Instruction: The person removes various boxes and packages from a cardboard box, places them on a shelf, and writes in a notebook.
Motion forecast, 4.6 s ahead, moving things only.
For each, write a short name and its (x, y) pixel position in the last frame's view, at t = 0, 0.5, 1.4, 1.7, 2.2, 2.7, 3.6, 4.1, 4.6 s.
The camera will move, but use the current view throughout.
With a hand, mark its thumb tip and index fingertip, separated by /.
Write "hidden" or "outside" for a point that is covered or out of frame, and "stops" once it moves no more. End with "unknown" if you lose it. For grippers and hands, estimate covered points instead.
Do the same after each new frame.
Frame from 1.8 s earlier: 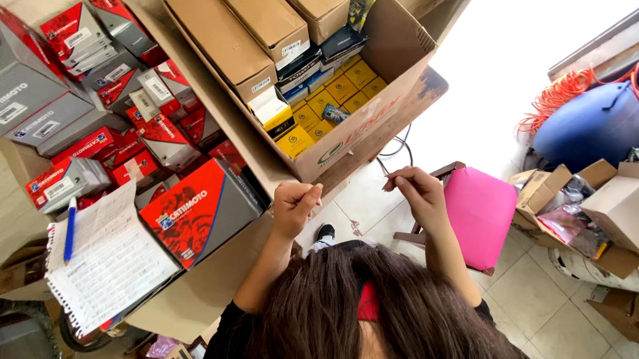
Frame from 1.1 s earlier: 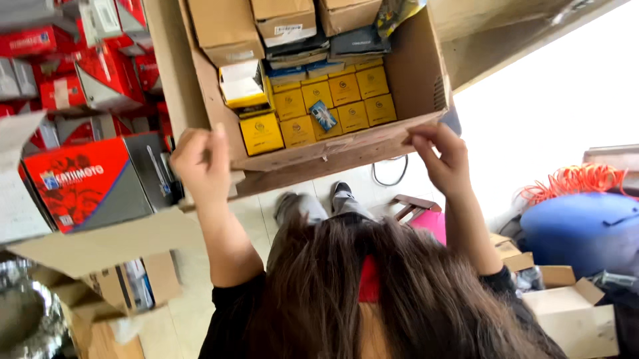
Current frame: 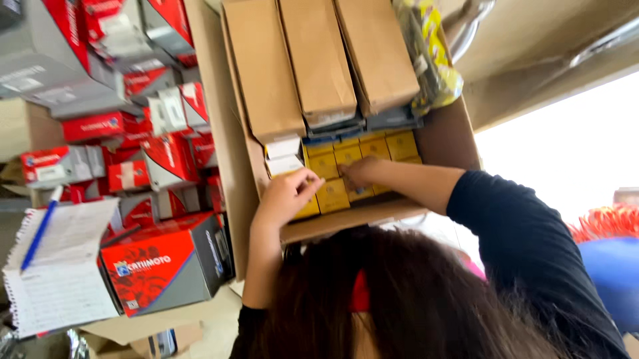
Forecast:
small blue box: (352, 179) (347, 179) (342, 261) (306, 339) outside outside outside outside outside
left hand: (318, 184)/(317, 183) (319, 190)/(317, 193) (345, 286)/(316, 253) (321, 345)/(289, 330) outside outside outside outside outside
right hand: (347, 189)/(339, 169) (361, 191)/(344, 162) (356, 272)/(333, 251) (323, 349)/(296, 329) outside outside outside outside outside

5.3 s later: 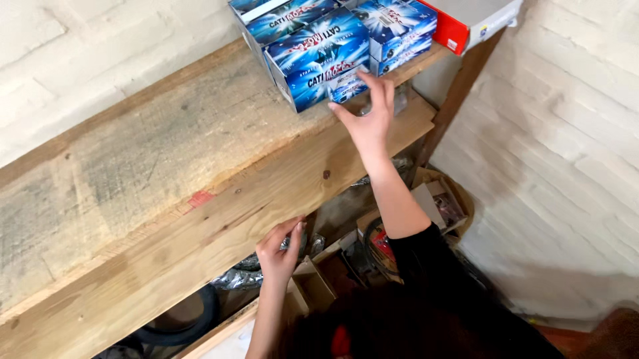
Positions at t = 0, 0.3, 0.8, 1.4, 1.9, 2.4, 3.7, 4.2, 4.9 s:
small blue box: (347, 85) (354, 76) (340, 88) (330, 98) hidden hidden hidden hidden hidden
left hand: (301, 225)/(304, 220) (299, 227)/(303, 223) (304, 236)/(308, 231) (286, 281)/(288, 278) outside outside unknown
right hand: (330, 104)/(357, 73) (339, 92)/(365, 66) (335, 97)/(350, 76) (329, 202)/(327, 204) outside/(286, 349) outside unknown

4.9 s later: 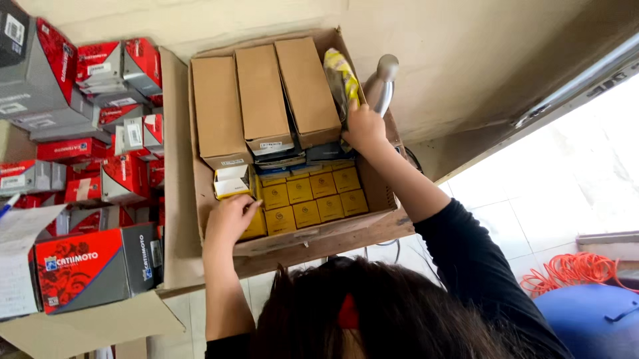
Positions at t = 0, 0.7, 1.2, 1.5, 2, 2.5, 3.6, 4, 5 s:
yellow and clear plastic packets of levers: (344, 88) (360, 125) (222, 234) outside outside outside outside outside outside
left hand: (260, 206)/(257, 210) (245, 194)/(242, 199) (226, 262)/(209, 230) outside outside outside outside outside unknown
right hand: (344, 139)/(355, 105) (366, 164)/(365, 140) (263, 271)/(256, 253) outside outside outside outside outside outside

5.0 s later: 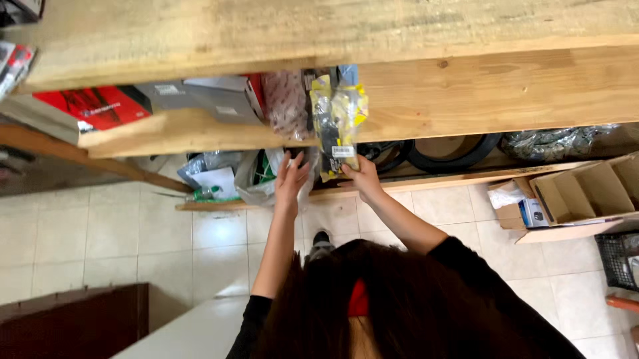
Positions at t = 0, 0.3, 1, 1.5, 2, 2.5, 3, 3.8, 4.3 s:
yellow and clear plastic packets of levers: (337, 125) (325, 106) (315, 102) (324, 102) (324, 102) (324, 102) hidden hidden hidden
left hand: (297, 163)/(292, 153) (274, 155)/(270, 147) (269, 167)/(268, 156) (283, 162)/(289, 155) (400, 184)/(397, 195) (634, 313)/(590, 322) outside outside outside
right hand: (342, 164)/(344, 158) (324, 128)/(331, 122) (316, 111)/(319, 112) (328, 125)/(319, 131) (396, 187)/(389, 185) outside/(589, 285) outside outside outside

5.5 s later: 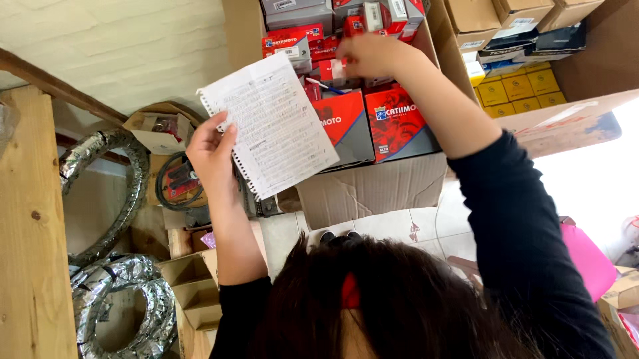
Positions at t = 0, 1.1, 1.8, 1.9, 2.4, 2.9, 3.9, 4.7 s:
handwritten notebook sheet: (270, 125) (318, 144) (323, 165) (317, 161) stops
blue pen with white cap: (324, 87) (411, 47) (404, 114) (405, 112) (401, 114) (417, 122) (404, 125) (397, 111)
left hand: (239, 126)/(227, 114) (289, 149)/(278, 124) (327, 160)/(320, 136) (345, 179)/(341, 146) (342, 182)/(341, 146) (340, 181)/(340, 147) (341, 183)/(341, 148) (339, 190)/(341, 155)
right hand: (341, 66)/(336, 54) (400, 30)/(405, 26) (364, 120)/(367, 114) (365, 121)/(367, 114) (366, 120)/(365, 115) (376, 115)/(377, 114) (369, 116)/(366, 115) (367, 116)/(362, 113)

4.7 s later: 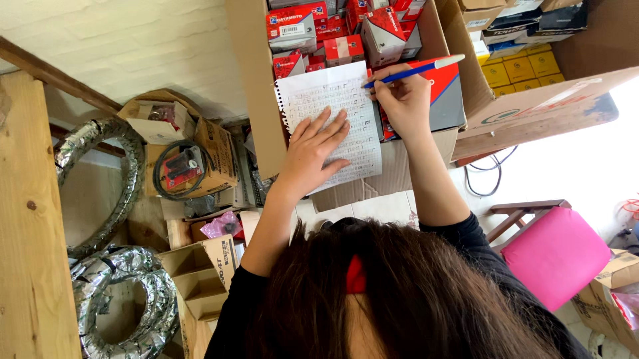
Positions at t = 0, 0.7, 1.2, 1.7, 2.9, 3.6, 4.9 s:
handwritten notebook sheet: (329, 126) (329, 126) (329, 126) (331, 130) (329, 128) (329, 123) (364, 102)
blue pen with white cap: (412, 72) (407, 79) (412, 90) (351, 50) (319, 71) (320, 86) (355, 71)
left hand: (348, 161)/(350, 125) (351, 162)/(351, 126) (348, 161)/(350, 126) (347, 138)/(344, 107) (311, 79)/(301, 73) (300, 68)/(294, 67) (350, 151)/(351, 115)
right hand: (379, 81)/(374, 77) (380, 80)/(375, 77) (385, 75)/(378, 67) (368, 87)/(365, 66) (327, 108)/(326, 76) (324, 123)/(319, 93) (457, 162)/(459, 144)

